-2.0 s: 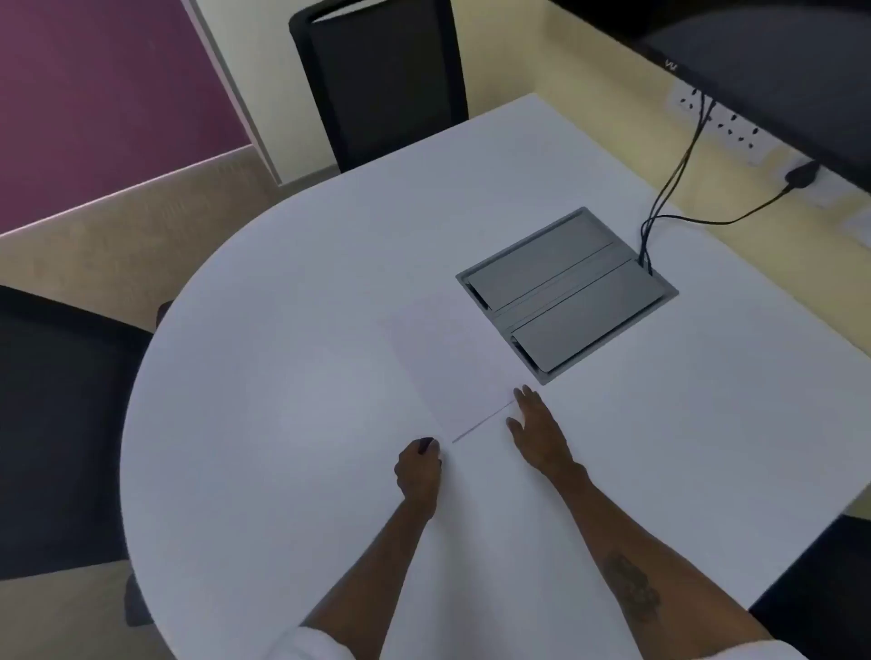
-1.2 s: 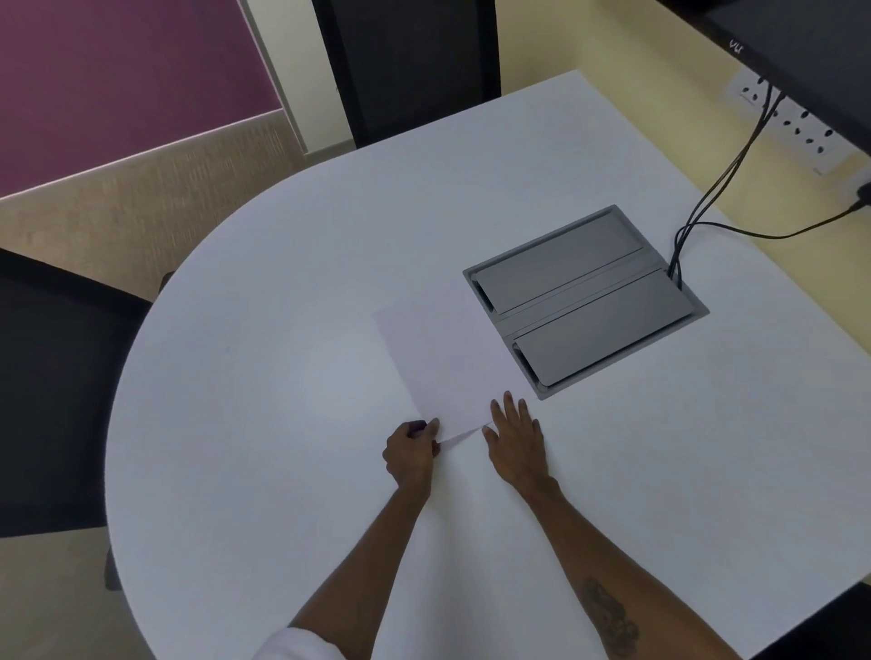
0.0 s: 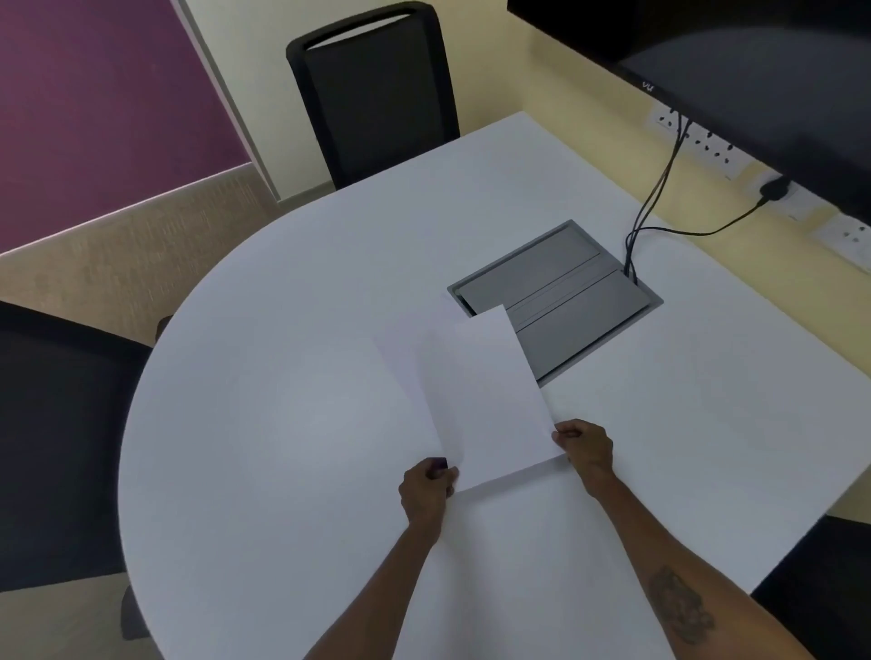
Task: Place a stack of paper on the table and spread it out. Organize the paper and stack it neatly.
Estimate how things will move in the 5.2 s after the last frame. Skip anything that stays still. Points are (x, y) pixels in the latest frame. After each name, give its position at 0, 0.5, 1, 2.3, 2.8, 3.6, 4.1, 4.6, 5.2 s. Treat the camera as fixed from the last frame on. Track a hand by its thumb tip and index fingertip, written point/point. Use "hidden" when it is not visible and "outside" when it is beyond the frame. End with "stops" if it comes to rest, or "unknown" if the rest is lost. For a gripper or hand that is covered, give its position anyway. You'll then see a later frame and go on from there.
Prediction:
white paper sheet: (487, 397) (580, 400) (641, 411) (657, 423) (655, 416) stops
white paper sheet: (408, 357) (408, 357) (408, 357) (408, 357) (408, 357) (444, 373) stops
small purple marker: (437, 465) (558, 474) (638, 481) (641, 494) (532, 459) (425, 432) (423, 433) (406, 439) (375, 444)
left hand: (456, 474)/(454, 469) (577, 479)/(578, 474) (656, 487)/(656, 483) (660, 489)/(657, 502) (540, 454)/(548, 457) (444, 425)/(431, 428) (443, 425)/(432, 428) (414, 435)/(422, 440) (387, 440)/(388, 439)
right hand: (554, 438)/(554, 431) (663, 431)/(662, 424) (724, 431)/(721, 428) (738, 436)/(739, 435) (612, 420)/(611, 408) (504, 402)/(515, 383) (502, 405)/(517, 384) (500, 405)/(511, 389) (490, 413)/(492, 407)

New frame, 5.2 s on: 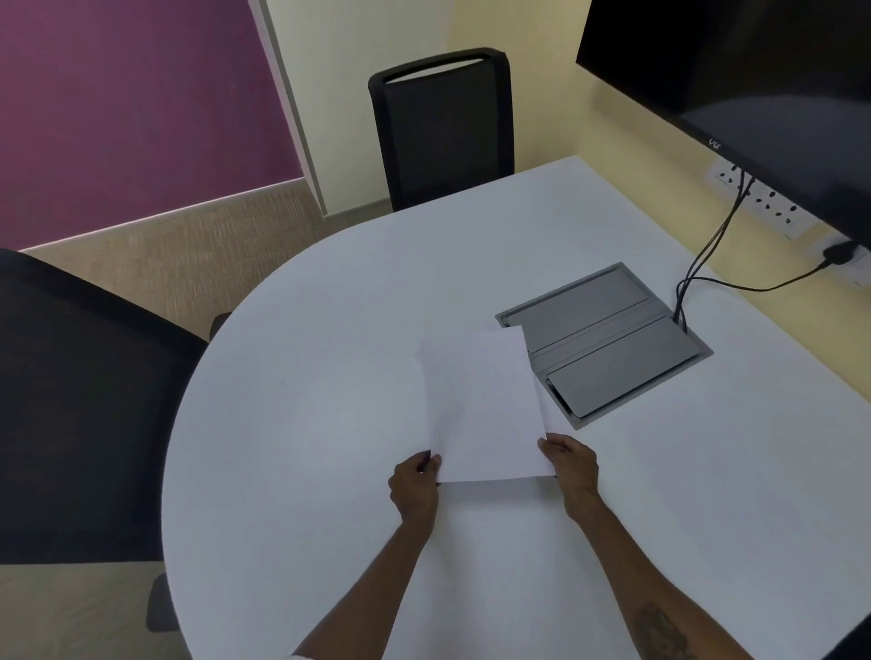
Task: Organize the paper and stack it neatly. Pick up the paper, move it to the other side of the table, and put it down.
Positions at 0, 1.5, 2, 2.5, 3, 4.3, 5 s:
white paper sheet: (483, 406) (339, 449) (323, 442) (340, 437) (342, 435) (349, 427) (337, 425)
small purple marker: (423, 461) (215, 456) (232, 398) (265, 387) (272, 378) (278, 370) (319, 387)
left hand: (436, 460)/(435, 458) (219, 463)/(226, 457) (232, 410)/(239, 408) (266, 398)/(271, 397) (277, 389)/(279, 388) (283, 379)/(285, 379) (322, 394)/(326, 392)
right hand: (539, 444)/(542, 439) (334, 552)/(342, 545) (290, 513)/(291, 513) (306, 497)/(305, 498) (304, 483)/(304, 487) (300, 474)/(296, 479) (360, 477)/(355, 486)

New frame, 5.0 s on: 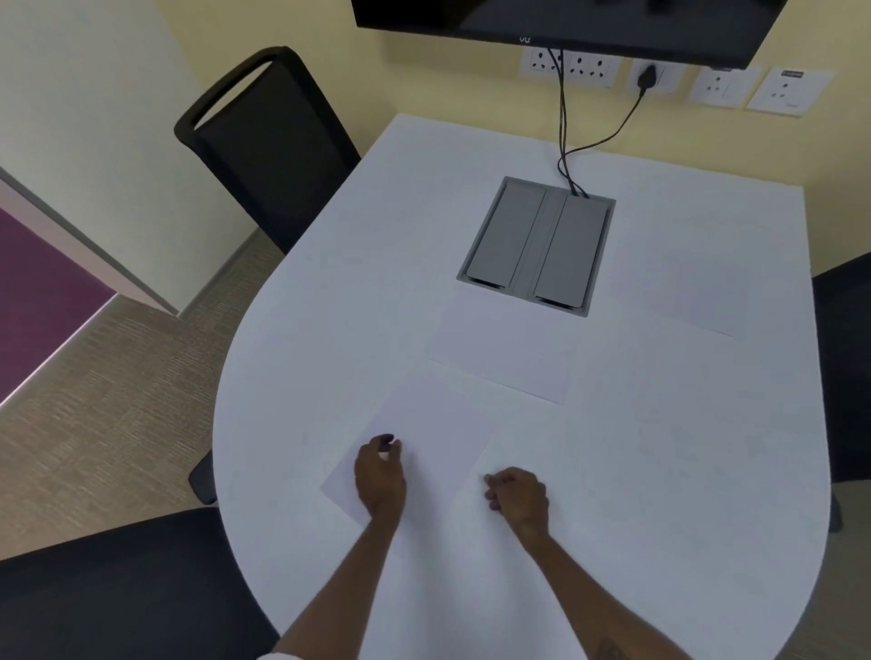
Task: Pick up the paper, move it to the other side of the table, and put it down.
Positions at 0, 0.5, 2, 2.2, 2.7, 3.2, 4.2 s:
white paper sheet: (504, 343) (504, 343) (496, 366) (496, 361) (486, 346) (428, 379) (165, 457)
small purple marker: (385, 441) (510, 403) (496, 400) (489, 401) (434, 403) (315, 459) outside
left hand: (394, 445)/(394, 440) (523, 396)/(518, 402) (508, 401)/(509, 401) (502, 404)/(504, 409) (448, 404)/(439, 401) (330, 470)/(330, 455) outside
right hand: (486, 479)/(488, 490) (559, 386)/(561, 383) (566, 340)/(573, 334) (562, 350)/(562, 347) (553, 380)/(552, 375) (490, 472)/(493, 460) outside

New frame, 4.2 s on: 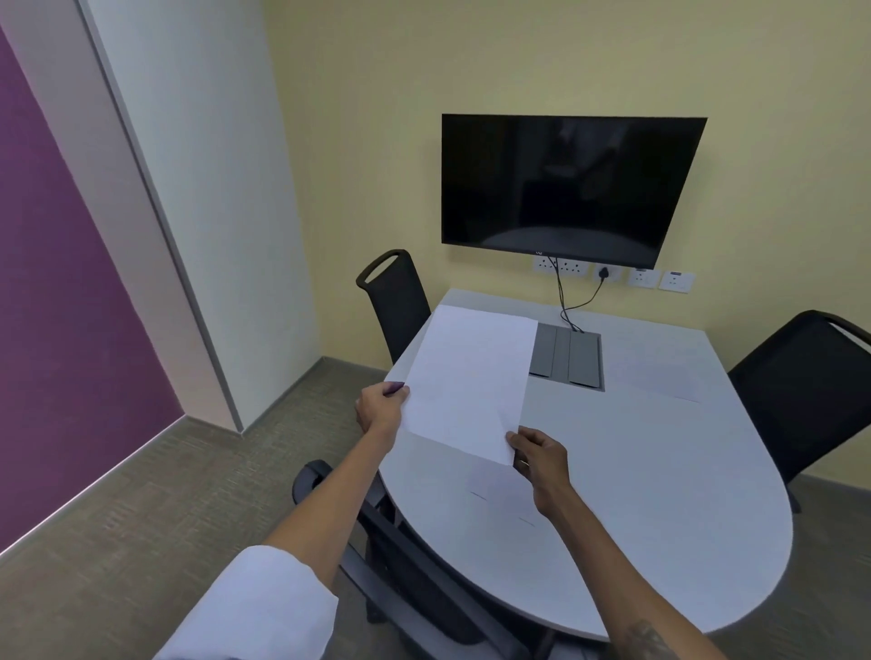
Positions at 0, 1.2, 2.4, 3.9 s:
white paper sheet: (470, 381) (377, 330) (452, 301) (477, 320)
small purple marker: (393, 388) (338, 337) (433, 297) (471, 316)
left hand: (406, 389)/(404, 387) (343, 338)/(346, 336) (434, 298)/(436, 300) (471, 317)/(471, 319)
right hand: (508, 439)/(508, 434) (400, 375)/(407, 377) (445, 338)/(446, 340) (460, 339)/(459, 340)

